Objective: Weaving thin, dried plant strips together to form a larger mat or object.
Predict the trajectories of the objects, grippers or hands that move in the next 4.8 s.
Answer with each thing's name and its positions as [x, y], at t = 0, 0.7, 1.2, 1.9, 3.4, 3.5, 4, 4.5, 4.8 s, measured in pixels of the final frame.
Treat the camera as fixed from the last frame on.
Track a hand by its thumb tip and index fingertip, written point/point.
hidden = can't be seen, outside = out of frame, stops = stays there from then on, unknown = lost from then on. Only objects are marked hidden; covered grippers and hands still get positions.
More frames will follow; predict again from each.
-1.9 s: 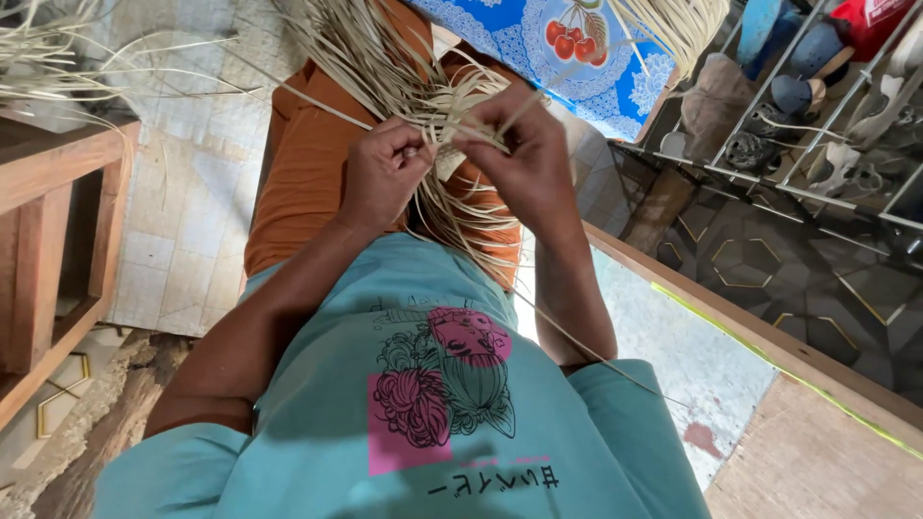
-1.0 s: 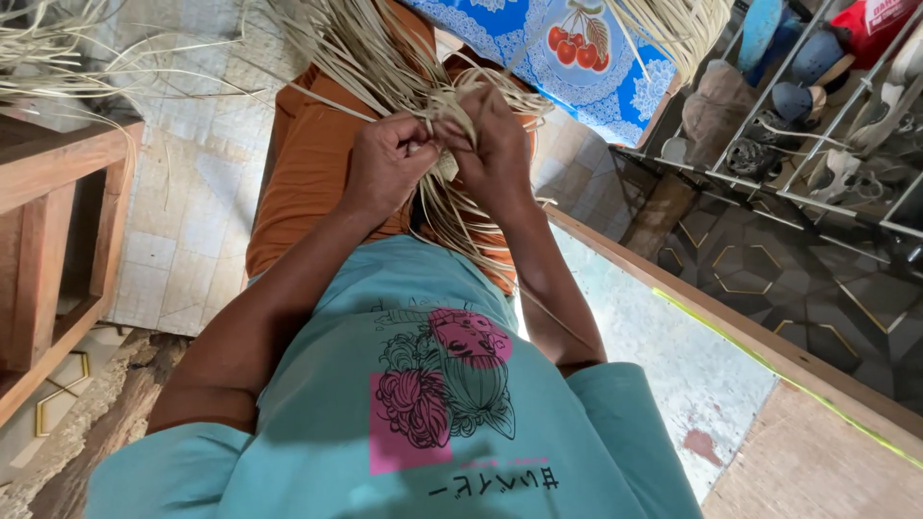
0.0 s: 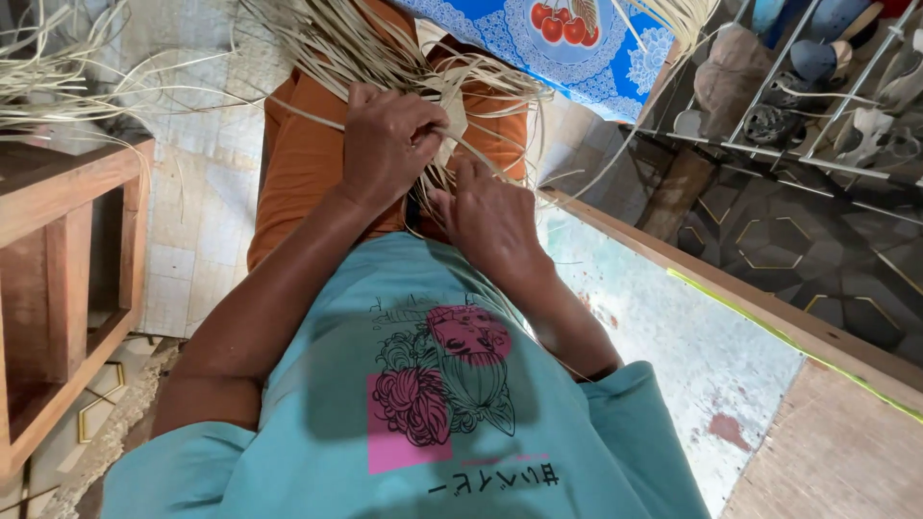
partly woven mat of dried plant strips: [437, 108] [430, 121] [449, 84] [433, 91] [454, 95] [456, 95] [452, 103] [434, 107] [432, 109]
left hand: [436, 122]/[444, 125] [364, 93]/[367, 110] [446, 120]/[441, 119] [427, 110]/[419, 106] [452, 117]/[446, 133] [446, 112]/[449, 131] [406, 115]/[414, 109] [402, 112]/[397, 112] [415, 141]/[410, 146]
right hand: [430, 192]/[462, 165] [438, 200]/[451, 205] [417, 158]/[431, 165] [487, 171]/[487, 161] [281, 204]/[289, 202] [284, 208]/[282, 209] [469, 120]/[471, 132] [431, 152]/[443, 178] [430, 143]/[450, 181]

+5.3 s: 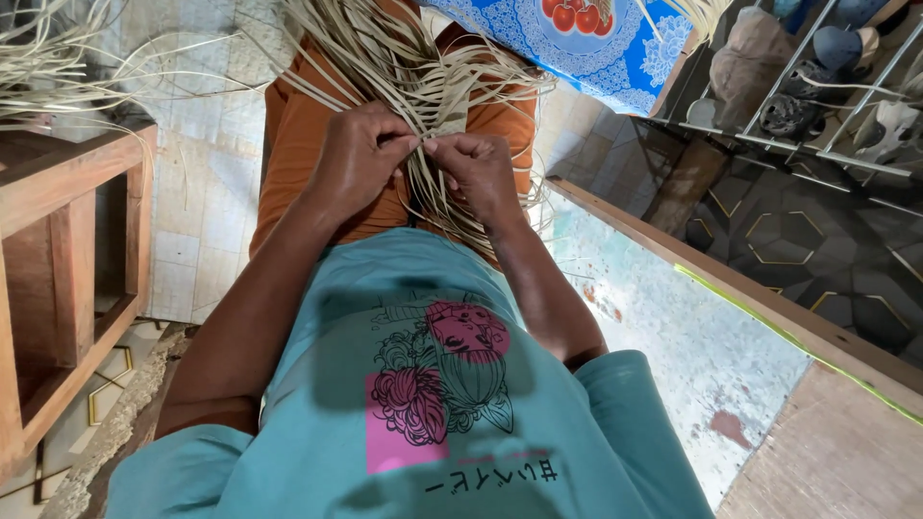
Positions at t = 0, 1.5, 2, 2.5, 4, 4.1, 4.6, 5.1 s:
partly woven mat of dried plant strips: [436, 107] [436, 99] [434, 98] [434, 97] [434, 101] [435, 103] [435, 97] [419, 98]
right hand: [430, 142]/[428, 147] [434, 158]/[445, 160] [446, 169]/[450, 164] [434, 168]/[447, 170] [430, 151]/[445, 145] [439, 166]/[452, 163] [441, 159]/[462, 161] [427, 146]/[446, 153]

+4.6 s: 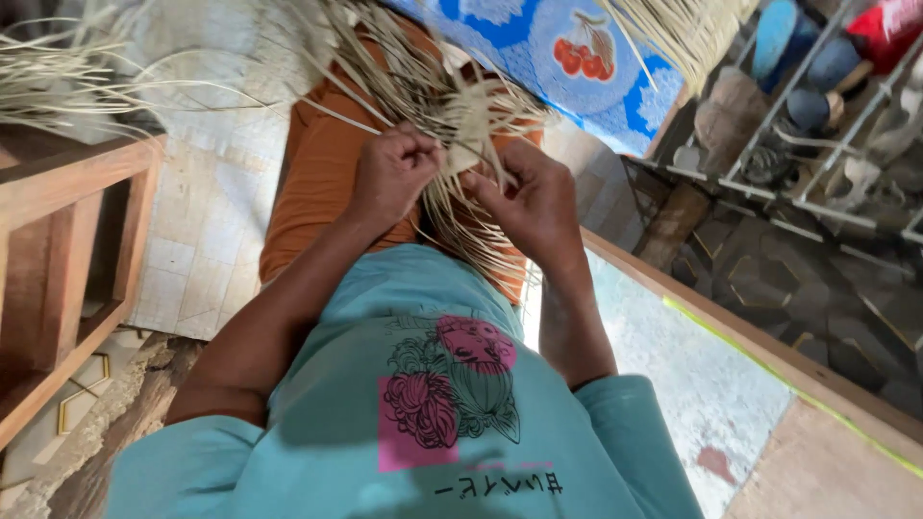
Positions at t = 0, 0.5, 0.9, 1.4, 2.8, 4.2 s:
left hand: [443, 156]/[442, 153] [446, 154]/[444, 159] [449, 155]/[445, 161] [446, 158]/[440, 165] [448, 156]/[446, 164] outside
right hand: [465, 182]/[483, 186] [451, 170]/[466, 178] [449, 138]/[458, 153] [465, 147]/[474, 137] [494, 200]/[502, 195] [441, 208]/[455, 221]

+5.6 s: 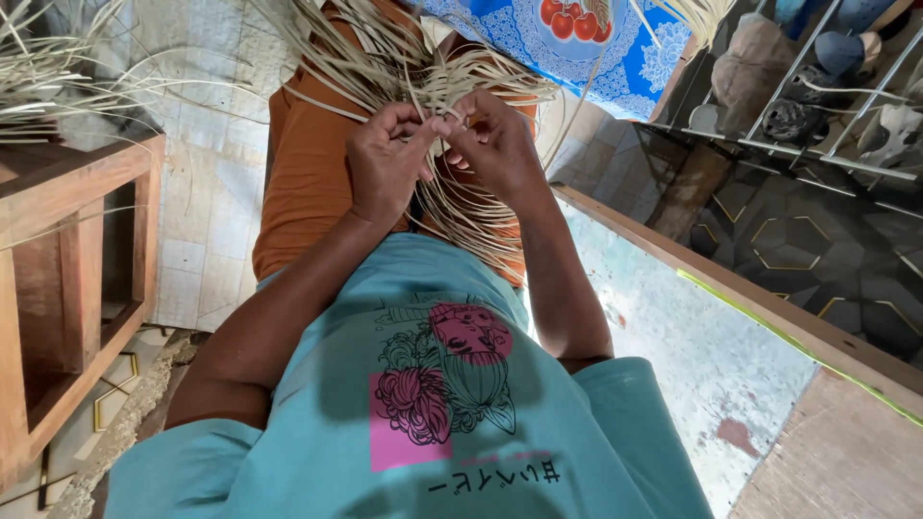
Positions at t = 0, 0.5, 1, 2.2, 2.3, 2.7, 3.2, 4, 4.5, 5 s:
partly woven mat of dried plant strips: [437, 95] [454, 106] [447, 108] [444, 108] [444, 108] [440, 109] [442, 107] [439, 107] [444, 103] [424, 87]
left hand: [439, 127]/[432, 127] [450, 131]/[447, 142] [432, 133]/[427, 129] [379, 158]/[374, 160] [324, 169]/[315, 167] [318, 150]/[317, 135] [426, 137]/[420, 142] [417, 140]/[417, 135] [415, 143]/[419, 145] [421, 143]/[427, 141]
right hand: [439, 130]/[453, 130] [286, 204]/[301, 200] [325, 212]/[322, 208] [445, 145]/[442, 161] [442, 147]/[448, 172] [437, 147]/[446, 178] [438, 143]/[457, 187] [442, 150]/[439, 153] [444, 151]/[441, 156] [419, 128]/[424, 122]

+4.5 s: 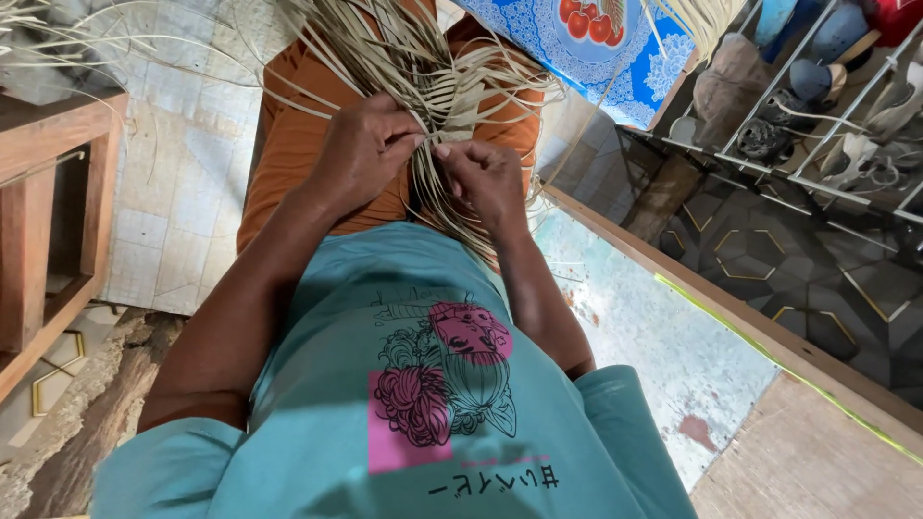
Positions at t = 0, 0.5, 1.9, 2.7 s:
partly woven mat of dried plant strips: [447, 101] [431, 83] [446, 105] [438, 97]
left hand: [414, 140]/[418, 142] [421, 140]/[428, 139] [435, 140]/[436, 142] [438, 143]/[436, 143]
right hand: [444, 150]/[440, 155] [423, 126]/[428, 119] [446, 159]/[459, 167] [439, 126]/[450, 126]

